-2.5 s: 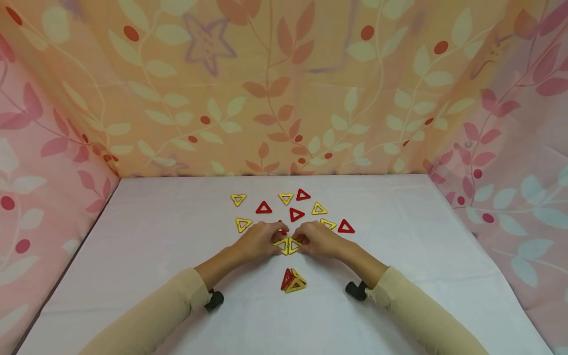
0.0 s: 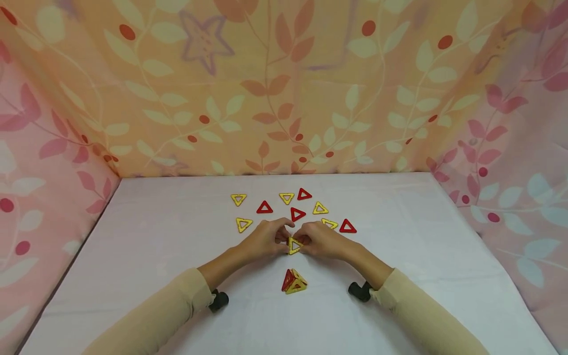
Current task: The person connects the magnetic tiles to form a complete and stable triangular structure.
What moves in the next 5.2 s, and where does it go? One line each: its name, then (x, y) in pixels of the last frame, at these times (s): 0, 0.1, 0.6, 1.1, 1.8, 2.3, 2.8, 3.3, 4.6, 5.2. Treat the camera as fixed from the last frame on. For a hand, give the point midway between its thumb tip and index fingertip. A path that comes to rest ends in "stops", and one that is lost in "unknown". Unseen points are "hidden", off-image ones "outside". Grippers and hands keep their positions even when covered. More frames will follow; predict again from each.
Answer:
yellow triangular magnetic tile: (329, 224) (329, 224) (329, 224) (328, 226) (320, 228) (316, 231) (313, 233) (307, 235) (302, 238) (302, 238)
right hand: (296, 246) (299, 243) (324, 221) (326, 225) (318, 228) (314, 231) (313, 231) (306, 232) (303, 237) (301, 237)

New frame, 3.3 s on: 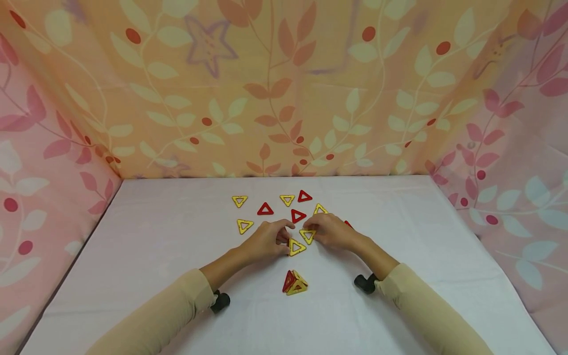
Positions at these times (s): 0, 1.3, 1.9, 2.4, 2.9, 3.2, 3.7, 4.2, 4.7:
yellow triangular magnetic tile: (308, 236) (302, 239) (302, 239) (302, 239) (301, 240) (300, 241) stops
right hand: (307, 234) (303, 238) (302, 238) (302, 237) (299, 236) (300, 241) (299, 244) stops

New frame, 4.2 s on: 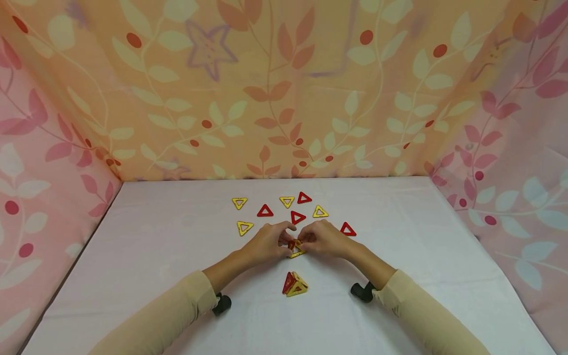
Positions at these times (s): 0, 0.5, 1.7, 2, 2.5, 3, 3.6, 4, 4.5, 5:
red triangular magnetic tile: (347, 230) (347, 230) (347, 230) (347, 230) (347, 230) (347, 230) (347, 230) (339, 235) (326, 242) (318, 245)
right hand: (297, 247) (296, 248) (297, 245) (296, 245) (306, 235) (340, 225) (348, 232) (341, 235) (326, 242) (317, 245)

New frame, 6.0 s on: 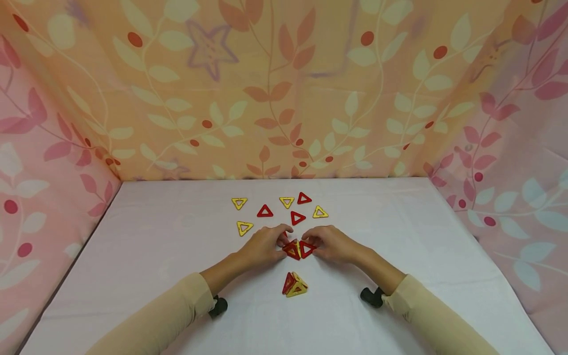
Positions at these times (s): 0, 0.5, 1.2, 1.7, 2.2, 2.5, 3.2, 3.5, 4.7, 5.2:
right hand: (305, 248) (306, 248) (305, 248) (303, 246) (301, 246) (299, 245) (296, 245) (294, 247) stops

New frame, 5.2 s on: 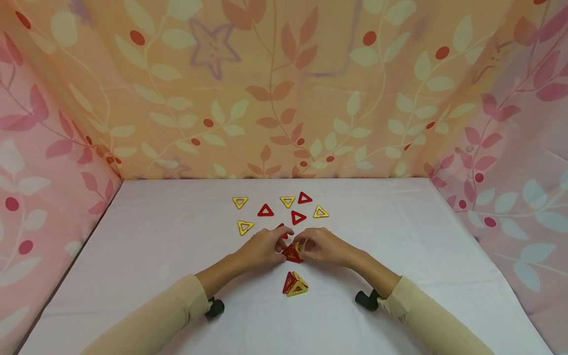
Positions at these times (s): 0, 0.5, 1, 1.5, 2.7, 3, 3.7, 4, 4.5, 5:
red triangular magnetic tile: (298, 217) (298, 217) (298, 217) (298, 217) (299, 215) (297, 221) (296, 227) (295, 227) stops
left hand: (290, 249) (287, 256) (286, 257) (277, 233) (280, 224) stops
right hand: (295, 251) (291, 259) (290, 260) (297, 235) (296, 214) (295, 219) (293, 225) stops

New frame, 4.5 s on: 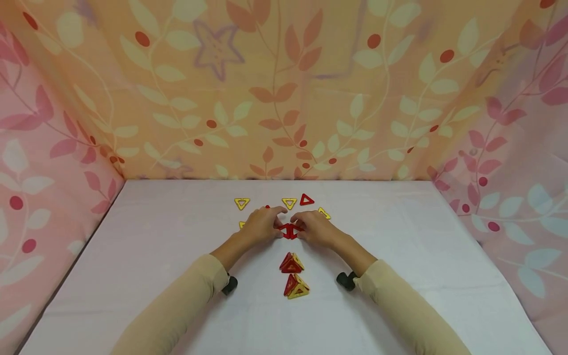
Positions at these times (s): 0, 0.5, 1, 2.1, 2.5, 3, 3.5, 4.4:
left hand: (284, 225) (285, 226) (285, 226) (284, 226) (284, 226) (283, 225) (273, 218) (246, 219)

